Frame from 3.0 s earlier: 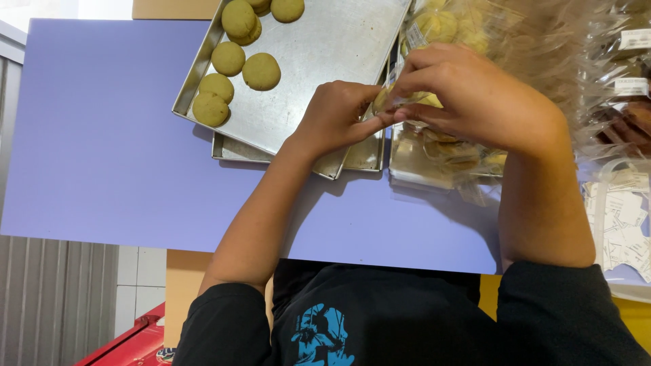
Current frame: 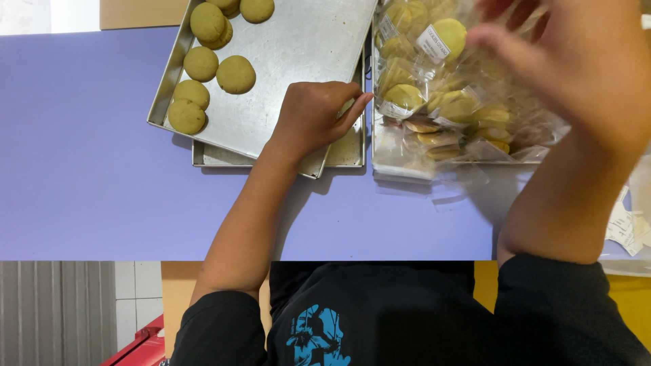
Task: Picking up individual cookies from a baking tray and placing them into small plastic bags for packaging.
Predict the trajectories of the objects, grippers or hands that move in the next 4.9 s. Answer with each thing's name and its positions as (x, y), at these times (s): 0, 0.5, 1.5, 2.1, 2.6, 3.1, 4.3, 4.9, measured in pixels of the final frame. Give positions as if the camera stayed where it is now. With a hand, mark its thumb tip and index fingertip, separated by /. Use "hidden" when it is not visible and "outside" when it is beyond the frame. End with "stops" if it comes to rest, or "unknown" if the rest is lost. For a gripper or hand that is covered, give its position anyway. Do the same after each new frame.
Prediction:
small clear plastic bag: hidden hidden (362, 28) (369, 53) (372, 89) (355, 78) (368, 84) (377, 87)
left hand: (366, 95)/(343, 111) (364, 95)/(357, 102) (351, 127)/(369, 100) (347, 88)/(363, 91) (354, 95)/(351, 114) (354, 84)/(362, 98) (354, 103)/(359, 94) (364, 110)/(360, 96)
right hand: (445, 77)/(457, 64) (405, 159)/(378, 151) outside (367, 66)/(363, 9) (362, 73)/(365, 77) (368, 60)/(375, 62) (389, 88)/(364, 93) (405, 108)/(369, 115)

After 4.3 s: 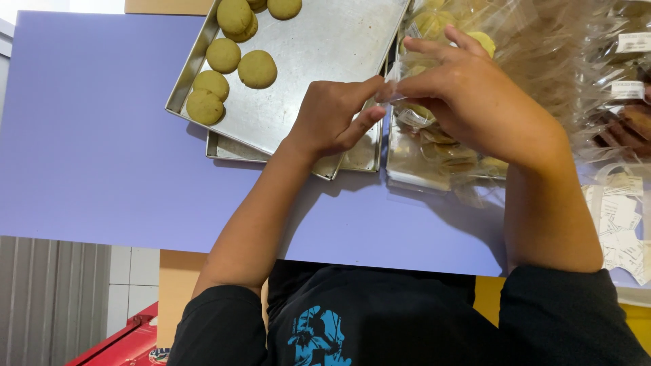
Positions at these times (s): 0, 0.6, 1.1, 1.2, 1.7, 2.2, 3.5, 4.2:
small clear plastic bag: (395, 89) (403, 93) (404, 89) (403, 89) (378, 55) hidden (385, 51) (390, 56)
round green-yellow cookie: (257, 69) (257, 69) (257, 69) (257, 69) (257, 69) (257, 69) (438, 39) (399, 58)
left hand: (381, 108)/(384, 98) (390, 116)/(384, 101) (386, 105)/(386, 96) (386, 101)/(388, 96) (363, 68)/(355, 85) (351, 87)/(350, 81) (365, 67)/(369, 45) (370, 68)/(370, 34)
right hand: (415, 95)/(389, 98) (430, 117)/(392, 121) (413, 122)/(400, 124) (409, 122)/(397, 123) (409, 59)/(423, 63) (281, 64)/(265, 44) (437, 43)/(469, 16) (396, 62)/(414, 43)

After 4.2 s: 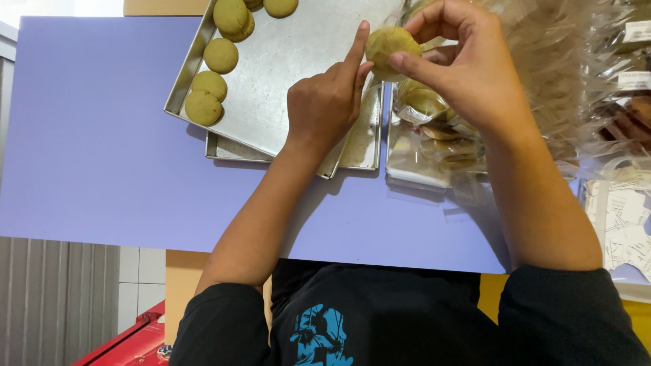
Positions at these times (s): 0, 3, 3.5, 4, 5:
small clear plastic bag: (384, 51) (376, 91) (377, 93) (381, 95) (397, 100)
round green-yellow cookie: (392, 53) (371, 93) (372, 95) (374, 97) (385, 104)
left hand: (365, 64)/(363, 29) (386, 90)/(340, 113) (388, 93)/(342, 114) (391, 102)/(346, 117) (395, 116)/(370, 113)

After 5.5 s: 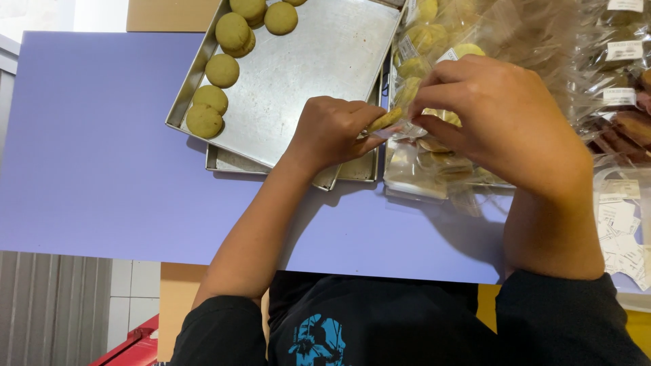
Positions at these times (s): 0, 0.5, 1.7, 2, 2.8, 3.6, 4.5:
small clear plastic bag: (395, 118) (388, 124) (376, 123) (375, 122) (376, 121) (378, 122) (387, 108)
round green-yellow cookie: (386, 120) (382, 125) (373, 121) (371, 120) (373, 118) (375, 121) (380, 112)
small white paper label: (409, 130) (391, 135) (372, 131) (375, 129) (376, 128) (378, 130) (383, 122)
left hand: (392, 125)/(374, 122) (387, 128)/(367, 127) (389, 126)/(362, 127) (382, 124)/(376, 118) (383, 125)/(367, 120) (386, 126)/(367, 118) (397, 138)/(354, 138)
right hand: (417, 120)/(423, 115) (403, 126)/(416, 129) (392, 123)/(399, 128) (385, 120)/(381, 119) (385, 116)/(384, 107) (386, 123)/(392, 115) (396, 107)/(405, 97)

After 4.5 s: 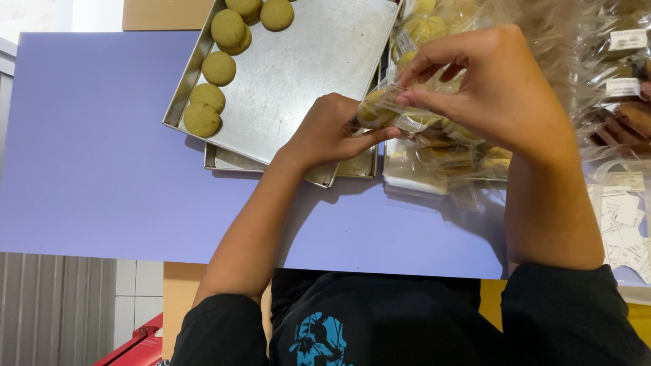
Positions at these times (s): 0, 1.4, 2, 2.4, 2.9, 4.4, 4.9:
small clear plastic bag: (384, 103) (386, 99) (385, 97) (385, 94) (402, 88) (488, 21) (486, 29)
round green-yellow cookie: (377, 107) (378, 100) (375, 100) (374, 98) (393, 89) hidden hidden
small white paper label: (381, 117) (382, 113) (379, 117) (378, 115) (395, 108) hidden hidden
left hand: (396, 134)/(352, 134) (392, 131)/(355, 136) (392, 131)/(359, 134) (391, 131)/(366, 133) (396, 139)/(401, 120) (390, 127)/(380, 129) (383, 118)/(376, 114)
right hand: (393, 102)/(403, 91) (423, 146)/(404, 104) (389, 120)/(387, 104) (393, 119)/(394, 105) (403, 112)/(410, 98) (488, 43)/(487, 43) unknown

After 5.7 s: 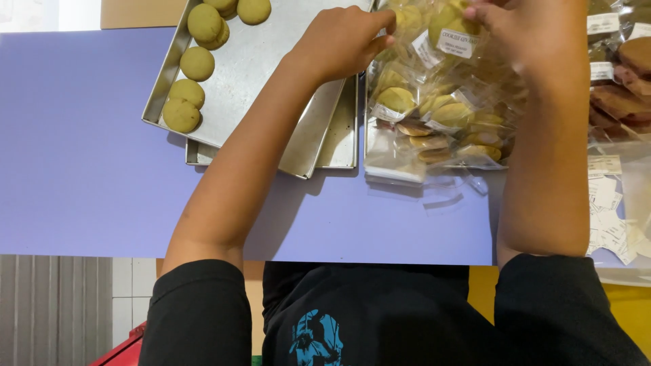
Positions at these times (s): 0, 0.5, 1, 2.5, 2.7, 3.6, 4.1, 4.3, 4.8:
small clear plastic bag: (456, 28) (451, 15) (454, 15) hidden (437, 28) (421, 41) stops
round green-yellow cookie: (454, 23) (450, 10) (453, 10) hidden (436, 24) (420, 37) stops
small white paper label: (456, 44) (448, 26) (452, 24) hidden (431, 40) (418, 57) stops
left hand: (388, 39)/(380, 37) (401, 50)/(400, 49) (398, 47)/(402, 33) (374, 60)/(388, 66) (379, 64)/(387, 70) (353, 63)/(333, 65) (340, 88)/(317, 100) (340, 88)/(317, 101) (339, 86)/(324, 103)
right hand: (464, 10)/(478, 5) outside outside/(491, 10) unknown

